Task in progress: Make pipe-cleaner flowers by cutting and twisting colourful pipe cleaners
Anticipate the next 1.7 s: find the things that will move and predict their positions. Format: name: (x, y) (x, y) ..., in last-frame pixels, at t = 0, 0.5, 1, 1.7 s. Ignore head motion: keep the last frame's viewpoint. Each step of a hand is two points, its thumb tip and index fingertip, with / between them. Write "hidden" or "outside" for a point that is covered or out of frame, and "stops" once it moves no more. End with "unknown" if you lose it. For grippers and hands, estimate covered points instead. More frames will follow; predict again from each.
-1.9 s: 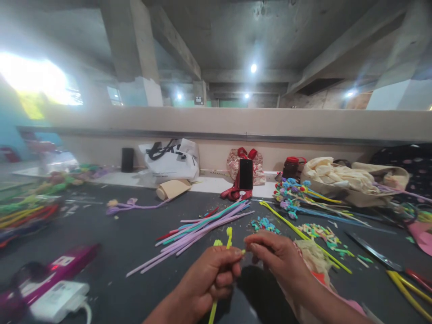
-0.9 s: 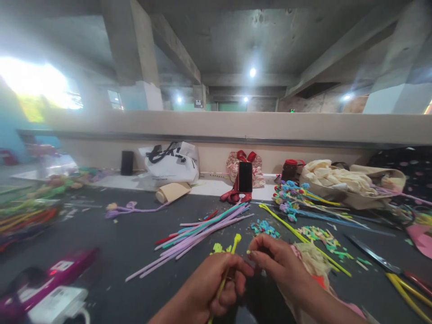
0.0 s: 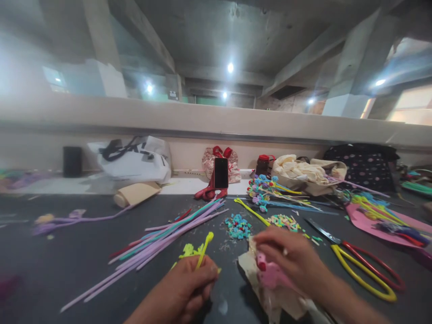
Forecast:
yellow pipe-cleaner stem with bud: (203, 255) (223, 252) (240, 249) (242, 244)
pink hot glue gun: (271, 273) (275, 268) (293, 252) (339, 239)
short yellow pipe-cleaner piece: (219, 270) (238, 269) hidden hidden
left hand: (225, 265)/(212, 284) (244, 261)/(237, 282) (250, 255)/(252, 271) (253, 249)/(255, 266)
right hand: (261, 249)/(253, 250) (292, 281)/(290, 277) (304, 261)/(291, 250) (329, 255)/(314, 254)

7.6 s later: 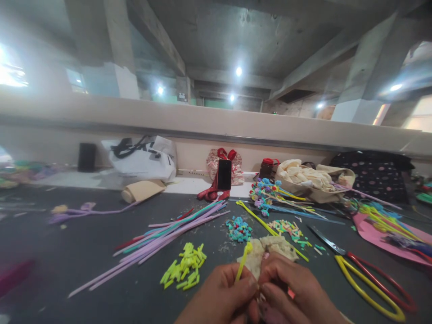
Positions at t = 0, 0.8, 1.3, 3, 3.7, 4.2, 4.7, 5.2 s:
yellow pipe-cleaner stem with bud: (242, 264) (255, 274) (259, 279) (252, 269) (256, 279) (255, 280) (242, 262) (230, 247)
left hand: (260, 276)/(257, 303) (255, 282)/(262, 319) (257, 286)/(262, 323) (251, 281)/(260, 307) (259, 280)/(264, 323) unknown
right hand: (266, 288)/(266, 302) (268, 260)/(269, 271) (271, 266)/(271, 275) (256, 272)/(252, 263) (261, 279)/(256, 274) (259, 274)/(261, 278) (269, 247)/(257, 243) (255, 248)/(262, 259)

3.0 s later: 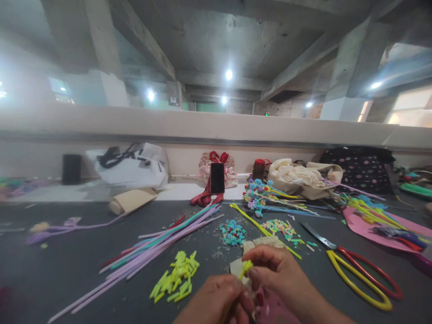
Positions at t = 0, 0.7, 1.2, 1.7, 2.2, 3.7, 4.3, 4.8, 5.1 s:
yellow pipe-cleaner stem with bud: (243, 273) (247, 283) (246, 284) (232, 267) (220, 252) (220, 259) (222, 258) (224, 258) (227, 253)
left hand: (242, 286)/(252, 312) (249, 284)/outside unknown
right hand: (247, 276)/(243, 267) (252, 283)/(247, 278) (250, 278)/(252, 281) (259, 249)/(248, 245) (245, 251)/(253, 262) (220, 269)/(225, 283) (233, 246)/(228, 241) (231, 248)/(227, 249) (231, 249)/(227, 250)

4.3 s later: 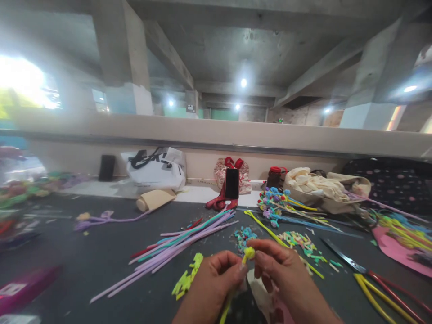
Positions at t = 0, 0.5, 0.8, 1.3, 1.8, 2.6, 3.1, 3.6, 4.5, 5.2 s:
yellow pipe-cleaner stem with bud: (244, 264) (245, 264) (248, 259) (250, 259) (249, 260) (247, 263) (250, 277) (239, 259) (184, 269) (192, 278)
left hand: (250, 263)/(241, 276) (250, 270)/(248, 269) (250, 262)/(245, 263) (251, 270)/(251, 264) (253, 272)/(252, 266) (248, 268)/(242, 267) (258, 280)/(250, 289) (248, 267)/(241, 278) (192, 236)/(195, 239) (203, 243)/(206, 248)
right hand: (254, 253)/(248, 248) (252, 255)/(248, 255) (252, 256)/(248, 257) (253, 256)/(249, 260) (252, 257)/(247, 260) (256, 250)/(245, 248) (250, 265)/(245, 261) (258, 246)/(258, 256) (236, 275)/(231, 284) (219, 267)/(218, 271)

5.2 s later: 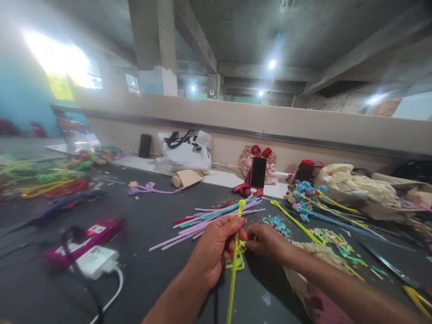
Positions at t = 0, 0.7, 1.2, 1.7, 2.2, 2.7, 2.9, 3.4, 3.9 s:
yellow pipe-cleaner stem with bud: (236, 249) (250, 254) (271, 264) (273, 261) (279, 264) (281, 264) (280, 263) (281, 262) (284, 270)
short yellow pipe-cleaner piece: hidden (264, 236) (276, 256) (282, 266) (287, 275) (290, 274) (289, 273) (289, 270) (291, 277)
left hand: (244, 221)/(246, 227) (258, 232)/(256, 246) (277, 256)/(277, 272) (283, 267)/(275, 276) (291, 276)/(278, 281) (297, 277)/(287, 285) (295, 274)/(285, 282) (296, 271)/(282, 278) (302, 282)/(285, 285)
right hand: (250, 246)/(249, 249) (263, 241)/(264, 241) (277, 253)/(280, 259) (282, 266)/(282, 271) (288, 274)/(286, 276) (291, 268)/(287, 275) (291, 267)/(288, 274) (292, 265)/(291, 269) (295, 273)/(291, 276)

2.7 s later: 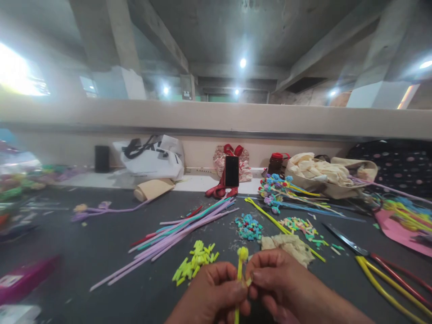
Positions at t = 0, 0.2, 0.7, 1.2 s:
right hand: (250, 275)/(247, 283) (251, 273)/(248, 281) (252, 270)/(253, 274) (255, 278)/(253, 281)

